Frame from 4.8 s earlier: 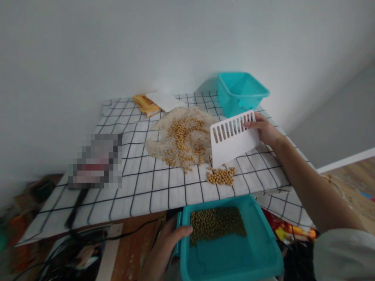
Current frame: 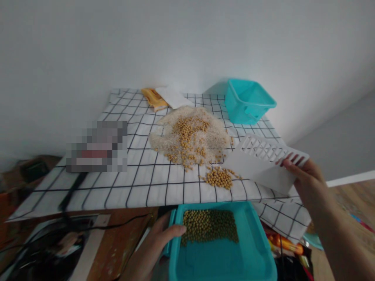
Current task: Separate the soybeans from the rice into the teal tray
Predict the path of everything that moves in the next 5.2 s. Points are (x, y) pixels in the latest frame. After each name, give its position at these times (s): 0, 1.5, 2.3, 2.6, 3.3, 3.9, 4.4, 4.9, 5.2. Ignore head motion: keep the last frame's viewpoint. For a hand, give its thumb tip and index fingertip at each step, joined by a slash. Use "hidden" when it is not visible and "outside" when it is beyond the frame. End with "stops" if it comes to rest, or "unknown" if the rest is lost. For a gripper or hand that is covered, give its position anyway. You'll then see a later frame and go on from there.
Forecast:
white slotted plastic scraper: (265, 164) (274, 186) (268, 172) (268, 174) (266, 173) (273, 176) (280, 178) (273, 177) (267, 175)
shallow teal tray: (221, 244) (229, 242) (224, 241) stops
small cluster of soybeans: (219, 178) (210, 178) stops
left hand: (188, 224)/(191, 212) (193, 216)/(195, 212) (192, 217)/(193, 212) (192, 217)/(193, 210) (192, 216)/(195, 209) (190, 218)/(188, 216) (191, 216)/(192, 211) (190, 215)/(192, 209) (189, 218)/(190, 211)
right hand: (283, 161)/(281, 157) (295, 185)/(295, 187) (285, 173)/(287, 174) (284, 175)/(286, 175) (284, 173)/(284, 175) (291, 174)/(295, 177) (299, 178)/(306, 184) (290, 177)/(296, 182) (284, 175)/(287, 179)

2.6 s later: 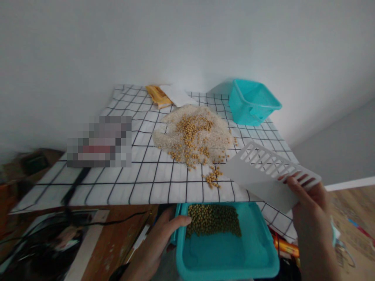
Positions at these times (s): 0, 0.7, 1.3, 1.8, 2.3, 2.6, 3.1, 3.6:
white slotted plastic scraper: (271, 176) (268, 175) (275, 178) (282, 181) (275, 179) (269, 177) (250, 170) (237, 167)
shallow teal tray: (226, 240) (226, 241) (226, 240) (225, 240) (224, 239) (224, 239) (218, 235) (212, 231)
left hand: (193, 216)/(194, 209) (193, 215)/(196, 208) (192, 217)/(190, 215) (193, 215)/(193, 210) (192, 214)/(193, 208) (190, 217)/(191, 210) (184, 212)/(183, 210) (179, 210)/(178, 209)
right hand: (287, 178)/(289, 178) (287, 176)/(286, 177) (293, 177)/(297, 180) (301, 181)/(309, 187) (293, 180)/(298, 185) (287, 178)/(290, 182) (269, 169)/(272, 170) (254, 164)/(255, 166)

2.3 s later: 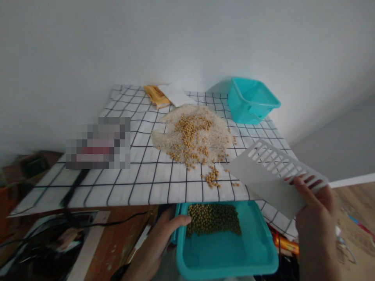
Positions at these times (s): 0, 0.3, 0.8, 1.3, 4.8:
white slotted plastic scraper: (275, 177) (269, 176) (250, 169) (237, 166) (201, 111)
shallow teal tray: (225, 239) (225, 239) (219, 235) (213, 231) (208, 226)
left hand: (192, 214)/(193, 208) (190, 217)/(192, 210) (184, 212)/(184, 210) (179, 210)/(179, 209) (174, 211)/(172, 213)
right hand: (293, 178)/(298, 184) (287, 176)/(290, 180) (269, 168)/(272, 169) (254, 163)/(255, 165) (213, 107)/(216, 109)

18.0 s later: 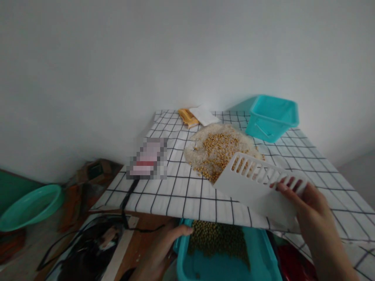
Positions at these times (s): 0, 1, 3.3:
white slotted plastic scraper: (260, 188) (268, 169) (252, 197)
right hand: (276, 184)/(277, 184) (284, 170)/(286, 169) (269, 193)/(269, 193)

